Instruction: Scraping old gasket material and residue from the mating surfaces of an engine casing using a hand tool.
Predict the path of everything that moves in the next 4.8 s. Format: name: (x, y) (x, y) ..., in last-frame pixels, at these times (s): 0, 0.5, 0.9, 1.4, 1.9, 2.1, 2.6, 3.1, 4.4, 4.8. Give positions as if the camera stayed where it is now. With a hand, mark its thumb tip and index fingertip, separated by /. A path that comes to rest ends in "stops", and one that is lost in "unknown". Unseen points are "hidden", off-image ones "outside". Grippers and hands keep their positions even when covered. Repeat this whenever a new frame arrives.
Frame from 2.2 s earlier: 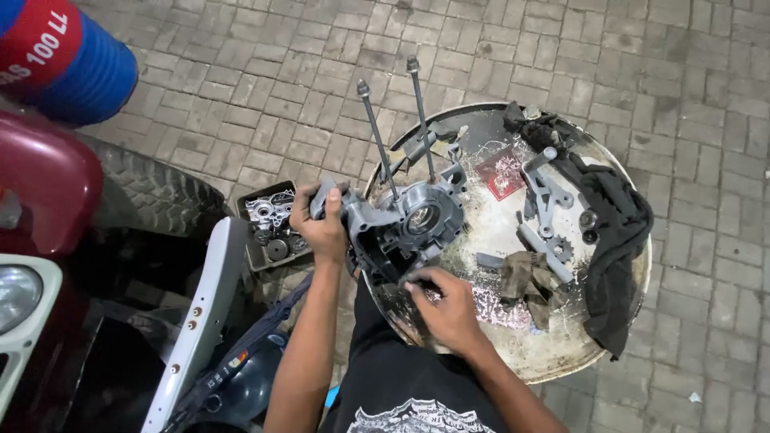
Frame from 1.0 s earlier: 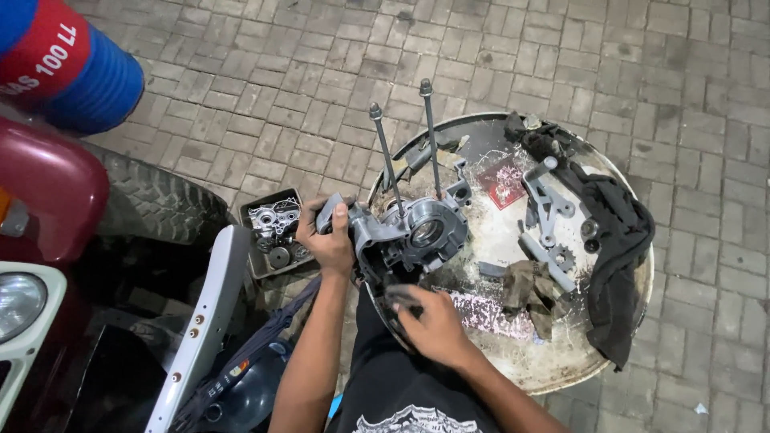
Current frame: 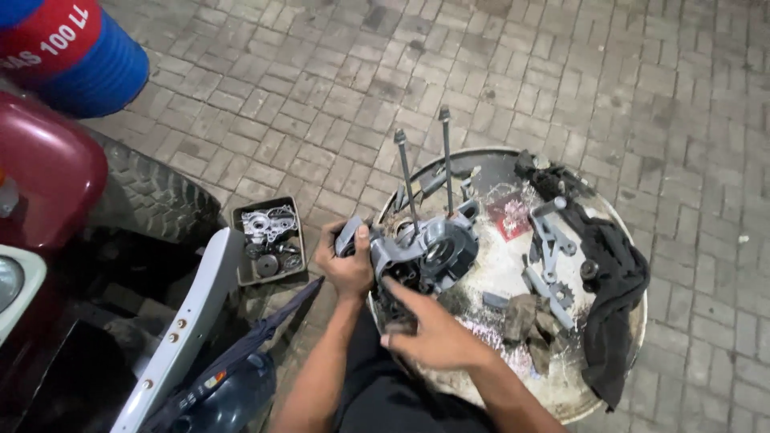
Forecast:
gray engine casing with two long studs: (421, 255) (420, 257) (422, 255) (436, 256) stops
folded gray sandpaper piece: (399, 320) (397, 304) (403, 316) (416, 310) (407, 297) (416, 317) (422, 338) (406, 348) (449, 326) (442, 302)
left hand: (362, 225)/(353, 228) (372, 229)/(363, 223) (377, 225)/(366, 224) (394, 224)/(380, 221) (399, 226)/(385, 222) (391, 226)/(382, 224) (397, 227)/(384, 221) (397, 217)/(384, 215) (391, 208)/(380, 210) (396, 214)/(382, 215)
right hand: (378, 344)/(381, 285) (379, 317)/(398, 266) (385, 334)/(401, 276) (390, 320)/(411, 272) (384, 308)/(400, 272) (412, 330)/(399, 297) (416, 341)/(410, 329) (399, 367)/(411, 349) (443, 320)/(441, 301) (437, 302)/(439, 298)

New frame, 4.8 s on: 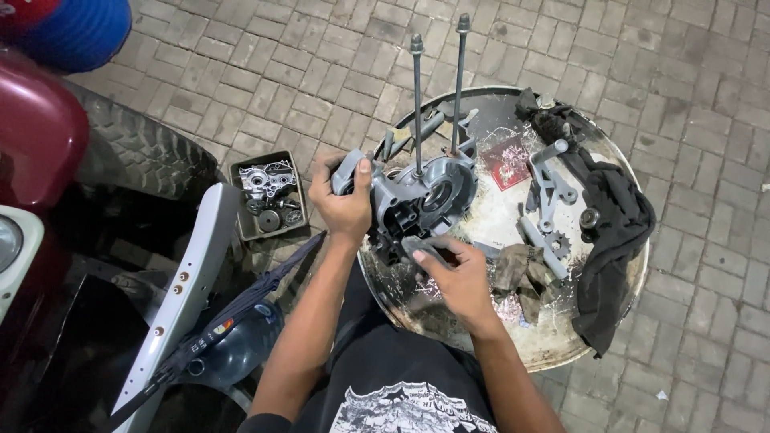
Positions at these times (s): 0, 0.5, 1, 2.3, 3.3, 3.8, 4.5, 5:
folded gray sandpaper piece: (420, 251) (402, 240) (404, 265) (420, 271) (422, 272) (399, 254) (410, 267) (406, 262)
left hand: (369, 158)/(355, 160) (373, 162)/(361, 164) (373, 165)/(358, 167) (382, 179)/(364, 175) (389, 173)/(374, 173) (390, 176)/(372, 175) (382, 165)/(368, 167) (391, 169)/(374, 168)
right hand: (414, 252)/(417, 247) (388, 234)/(385, 223) (394, 284)/(392, 239) (411, 289)/(404, 242) (418, 299)/(409, 241) (396, 280)/(397, 245) (384, 270)/(395, 253) (390, 284)/(401, 241)

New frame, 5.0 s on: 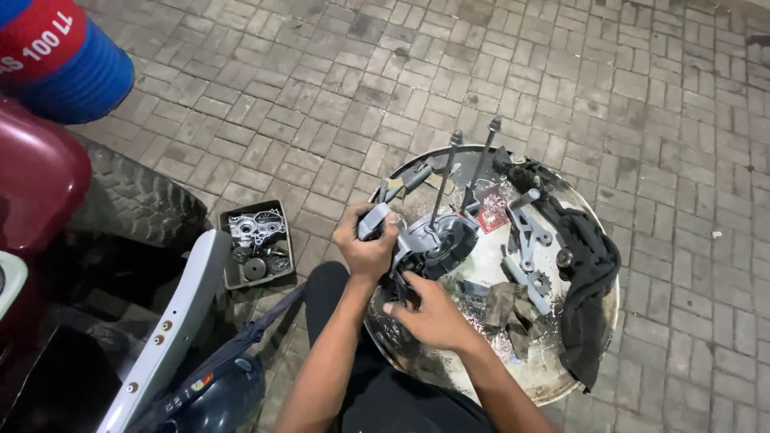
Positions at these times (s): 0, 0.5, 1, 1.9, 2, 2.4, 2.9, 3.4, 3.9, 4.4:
gray engine casing with two long studs: (426, 247) (426, 248) (431, 251) (428, 254) (429, 255) (442, 255) (454, 257) (453, 264) (457, 256) (456, 248)
folded gray sandpaper piece: (407, 296) (413, 308) (404, 289) (455, 297) (472, 281) (437, 291) (442, 310) (485, 321) (455, 312) (455, 297)
left hand: (393, 211)/(377, 211) (384, 209)/(372, 211) (396, 222)/(379, 219) (395, 224)/(380, 218) (396, 227)/(383, 220) (418, 264)/(402, 248) (432, 288)/(420, 269) (429, 288)/(417, 269) (424, 268)/(412, 253) (424, 267)/(410, 253)
right hand: (393, 316)/(401, 277) (394, 315)/(390, 275) (385, 307)/(412, 295) (451, 300)/(442, 284) (470, 286)/(464, 266) (438, 305)/(429, 269) (444, 325)/(432, 287) (491, 321)/(474, 314) (450, 319)/(433, 298) (437, 297)/(439, 287)

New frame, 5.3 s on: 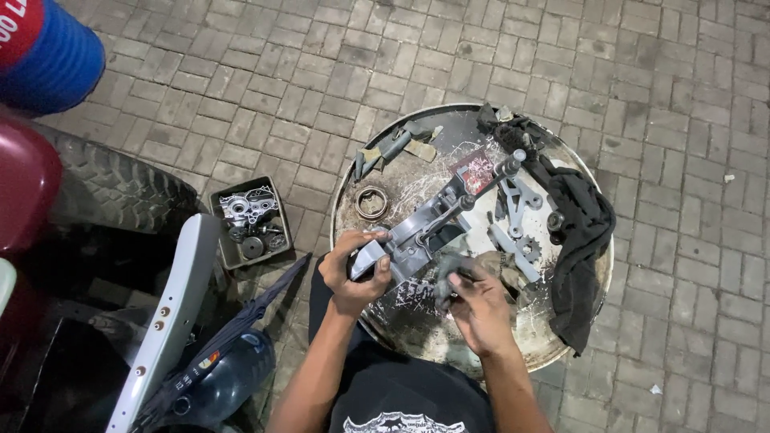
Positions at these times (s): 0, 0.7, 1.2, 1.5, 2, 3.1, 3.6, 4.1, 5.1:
folded gray sandpaper piece: (452, 275) (438, 284) (443, 281) (456, 276) (459, 277) (450, 276) (442, 280) (446, 270) (434, 272)
left hand: (386, 254)/(369, 241) (387, 256)/(371, 238) (388, 260)/(373, 242) (386, 254)/(369, 237) (389, 258)/(370, 238) (390, 264)/(371, 242) (390, 261)/(372, 242) (391, 260)/(372, 247) (398, 275)/(381, 256)
right hand: (454, 279)/(448, 265) (416, 288)/(416, 250) (435, 285)/(430, 299) (448, 280)/(449, 267) (448, 286)/(444, 277) (442, 281)/(447, 255) (421, 306)/(441, 257) (437, 269)/(430, 272) (427, 276)/(428, 260)

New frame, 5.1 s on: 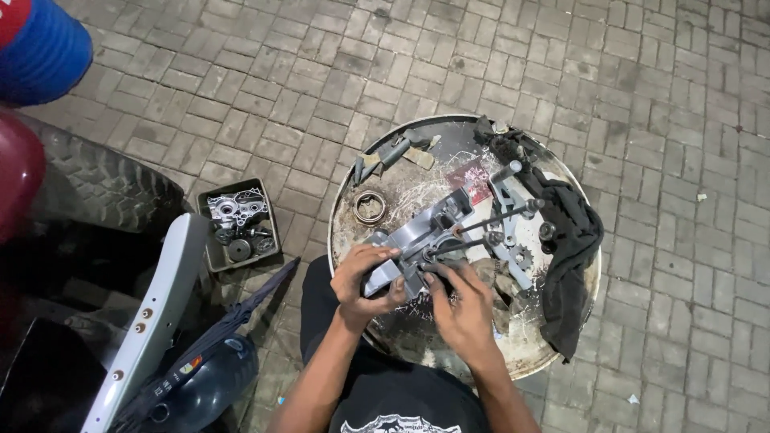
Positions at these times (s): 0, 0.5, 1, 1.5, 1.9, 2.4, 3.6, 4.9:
folded gray sandpaper piece: (436, 275) (436, 285) (448, 287) (441, 286) (435, 291) (439, 290) (452, 283) (468, 290)
left hand: (403, 277)/(387, 258) (413, 295)/(399, 272) (424, 294)/(405, 273) (422, 293)/(401, 271) stops
right hand: (429, 279)/(429, 264) (435, 283)/(431, 271) (436, 278)/(439, 275) (433, 286)/(433, 277) (430, 299)/(421, 283) (430, 297)/(421, 284) (441, 282)/(434, 274) (457, 292)/(455, 284)

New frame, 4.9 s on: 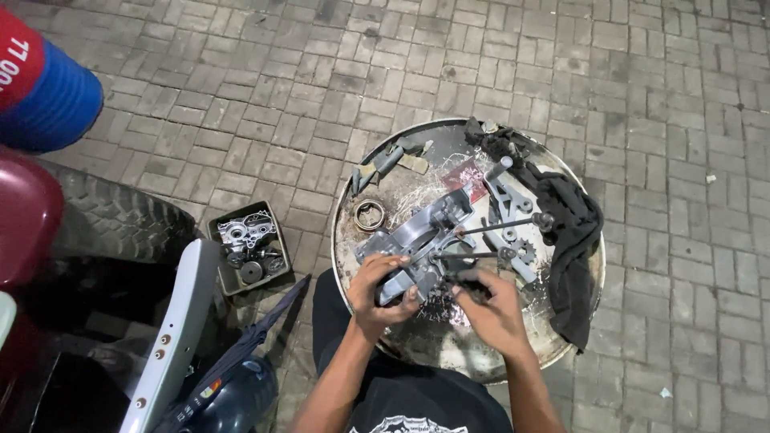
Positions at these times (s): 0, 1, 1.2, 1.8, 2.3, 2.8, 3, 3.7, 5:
gray engine casing with two long studs: (420, 239) (422, 234) (421, 232) (420, 230) (411, 237) (402, 252) (415, 247) (400, 226) (387, 212)
folded gray sandpaper piece: (468, 286) (421, 314) (434, 302) (440, 303) (427, 279) (446, 264) (455, 262) (471, 243) (415, 214)
left hand: (417, 286)/(397, 269) (392, 253)/(377, 235) (393, 252)/(378, 235) (391, 245)/(375, 228) (384, 210)/(376, 202) (431, 176)/(408, 169) (445, 178)/(427, 177) (419, 249)/(370, 205) (411, 238)/(364, 196)
right hand: (457, 289)/(455, 282) (404, 331)/(406, 258) (423, 314)/(423, 255) (428, 316)/(429, 248) (410, 291)/(415, 222) (426, 282)/(435, 213) (442, 281)/(452, 221) (451, 250)/(460, 213) (406, 230)/(400, 211)

